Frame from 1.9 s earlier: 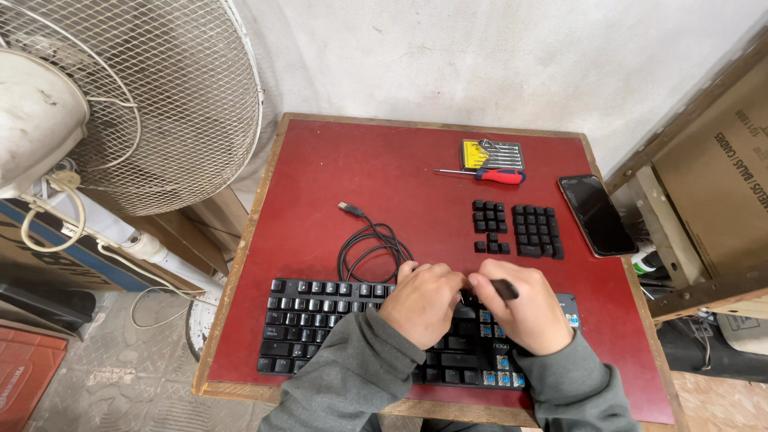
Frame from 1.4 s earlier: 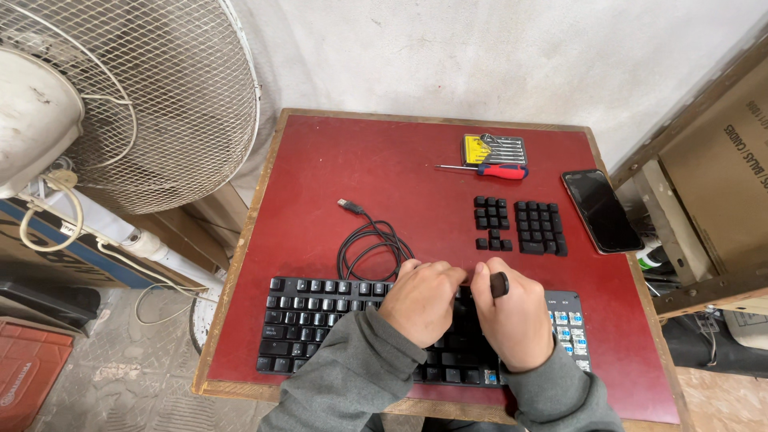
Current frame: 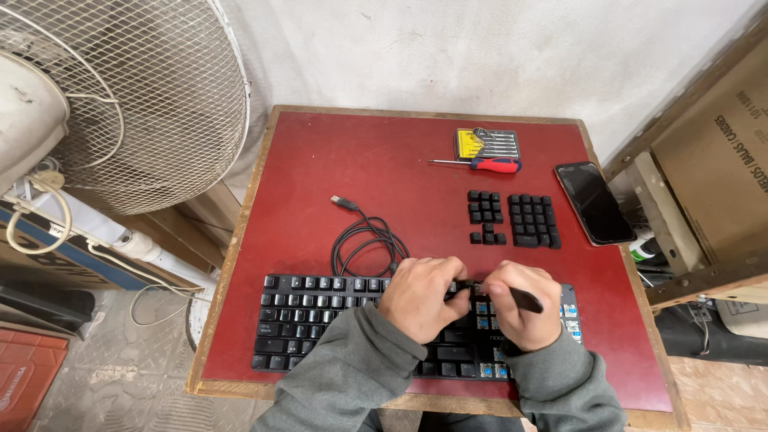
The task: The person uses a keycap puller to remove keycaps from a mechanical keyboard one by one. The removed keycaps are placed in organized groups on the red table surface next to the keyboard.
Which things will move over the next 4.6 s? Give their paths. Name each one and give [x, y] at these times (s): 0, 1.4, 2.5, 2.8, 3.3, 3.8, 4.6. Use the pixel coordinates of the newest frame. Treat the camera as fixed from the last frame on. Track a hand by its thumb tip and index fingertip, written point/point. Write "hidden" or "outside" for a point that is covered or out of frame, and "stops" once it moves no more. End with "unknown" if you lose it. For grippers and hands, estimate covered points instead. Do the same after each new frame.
wire keycap puller with black handle: [514, 296] [536, 270] [502, 269] [508, 267] [536, 259] stops
small square black keycap: [462, 284] [466, 274] [472, 265] [481, 269] [506, 254] stops
blue keyboard switch: hidden hidden [469, 268] [463, 269] [468, 286] hidden hidden
left hand: [468, 295]/[461, 282] [469, 273]/[472, 260] [465, 272]/[466, 255] [466, 274]/[462, 265] [469, 293]/[471, 283] [466, 289]/[468, 285] [465, 288]/[465, 286]
right hand: [490, 275]/[486, 295] [544, 254]/[505, 267] [465, 274]/[471, 254] [470, 272]/[477, 260] [502, 251]/[508, 247] stops

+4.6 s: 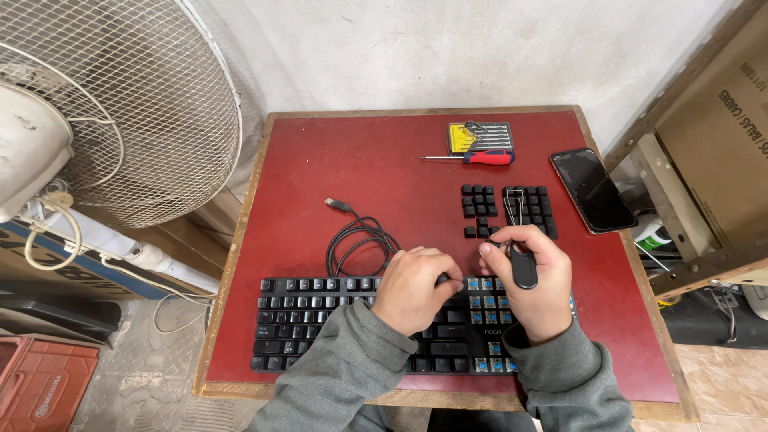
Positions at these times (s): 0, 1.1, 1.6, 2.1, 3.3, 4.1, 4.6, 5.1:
wire keycap puller with black handle: [521, 251] [506, 261] [551, 254] [559, 255] [608, 259] [510, 282] [496, 273] [462, 287]
small square black keycap: [491, 245] [469, 256] [445, 203] [443, 187] stops
left hand: [457, 284]/[457, 282] [468, 267]/[472, 249] [436, 211]/[441, 198] [438, 194]/[440, 185] [435, 195]/[437, 175] [424, 290]/[428, 273] [434, 288]/[435, 280] [435, 280]/[435, 278]
right hand: [485, 244]/[493, 239] [471, 256]/[470, 247] [523, 228]/[518, 233] [536, 228]/[530, 231] [599, 234]/[592, 244] [478, 258]/[462, 271] [474, 264]/[469, 285] [432, 299]/[431, 298]

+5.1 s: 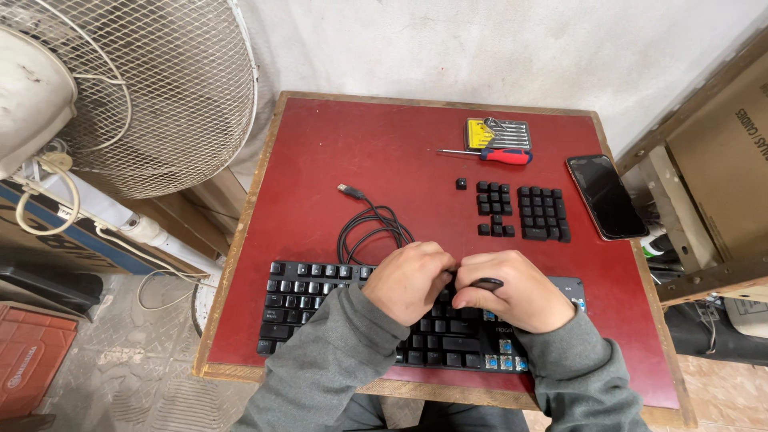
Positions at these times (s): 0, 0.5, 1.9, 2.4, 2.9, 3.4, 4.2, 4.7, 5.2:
wire keycap puller with black handle: [482, 284] [514, 285] [494, 276] [486, 273] [497, 271] [479, 283] [489, 280] [494, 280] [517, 277]
left hand: [450, 276]/[450, 273] [447, 270]/[451, 271] [466, 297]/[456, 284] [465, 303]/[459, 288] [468, 299]/[460, 287] [437, 268]/[455, 262] [441, 280]/[464, 271] [443, 285]/[459, 280] [470, 310]/[468, 285]
right hand: [452, 294]/[449, 294] [482, 262]/[499, 303] [471, 271]/[474, 288] [476, 274]/[476, 284] [481, 257]/[483, 275] [471, 267]/[478, 281] [473, 265]/[473, 281] [481, 264]/[482, 282] [508, 255]/[488, 272]

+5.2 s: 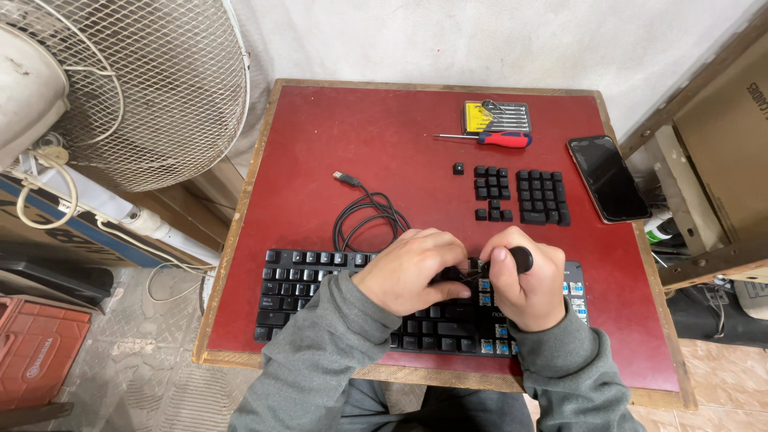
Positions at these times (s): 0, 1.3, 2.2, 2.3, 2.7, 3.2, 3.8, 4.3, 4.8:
wire keycap puller with black handle: [511, 262] [580, 245] [574, 248] [574, 250] [503, 280] [493, 289] [492, 286] [513, 283] [541, 278]
wide black backspace keycap: [454, 276] [450, 187] [453, 177] stops
left hand: [465, 296]/[464, 271] [453, 195]/[446, 182] [455, 186]/[442, 169] [456, 188]/[440, 171] [448, 243]/[452, 211] [450, 270]/[463, 272] [462, 301]/[465, 283] [470, 311]/[470, 281] [475, 296]/[474, 275]
right hand: [501, 239]/[482, 257] [610, 224]/[578, 238] [609, 230]/[574, 236] [609, 226]/[574, 239] [477, 274]/[486, 281] [465, 286]/[479, 294] [470, 280]/[475, 289] [487, 276]/[488, 284] [530, 261]/[509, 271]

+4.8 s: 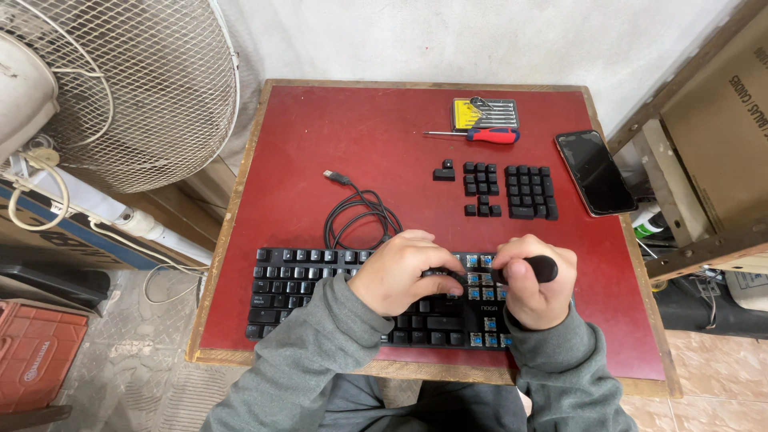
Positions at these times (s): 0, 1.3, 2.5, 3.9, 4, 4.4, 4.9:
wire keycap puller with black handle: [526, 271] [491, 255] [521, 250] [536, 278] [501, 288] [469, 291] [475, 290]
medium black keycap: [454, 283] [429, 241] [427, 204] [449, 186] stops
left hand: [463, 291]/[463, 270] [436, 252]/[443, 228] [438, 219]/[434, 216] [446, 171]/[438, 173] [448, 177]/[438, 179] [445, 237]/[434, 237] [443, 244]/[431, 248]
right hand: [514, 254]/[495, 265] [502, 248]/[479, 247] [529, 249]/[513, 232] [520, 260]/[499, 272] [476, 281]/[477, 287] [443, 292]/[465, 298] [444, 286]/[458, 296]

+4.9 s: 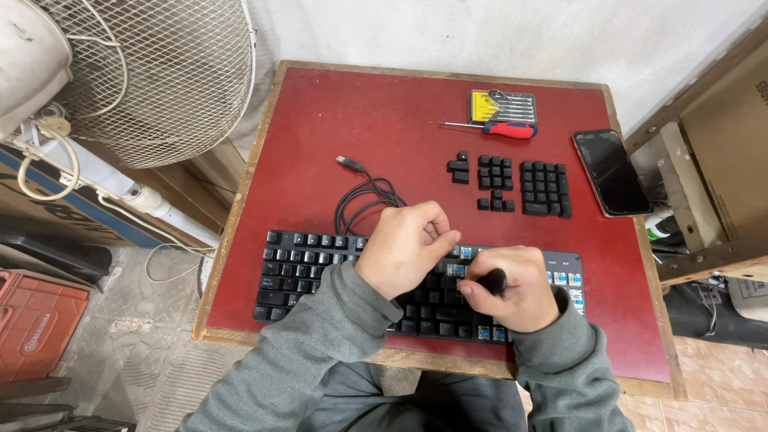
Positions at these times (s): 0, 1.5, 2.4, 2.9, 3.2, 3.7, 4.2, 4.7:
wire keycap puller with black handle: [488, 283] [501, 281] [538, 262] [559, 259] [574, 252] stops
wide black enter keycap: hidden [460, 287] [458, 264] [450, 234] [454, 196] stops
left hand: [457, 236]/[444, 240] [461, 244]/[451, 246] [466, 288]/[473, 276] [465, 245]/[457, 245] [457, 202]/[452, 190] [448, 194]/[444, 187] [449, 198]/[430, 181] [452, 196]/[433, 184]
right hand: [458, 278]/[471, 289] [477, 269]/[478, 286] [550, 239]/[518, 252] [585, 250]/[547, 242] [621, 246]/[570, 242] [615, 246]/[567, 242] [618, 246]/[569, 242] [621, 250]/[573, 241]

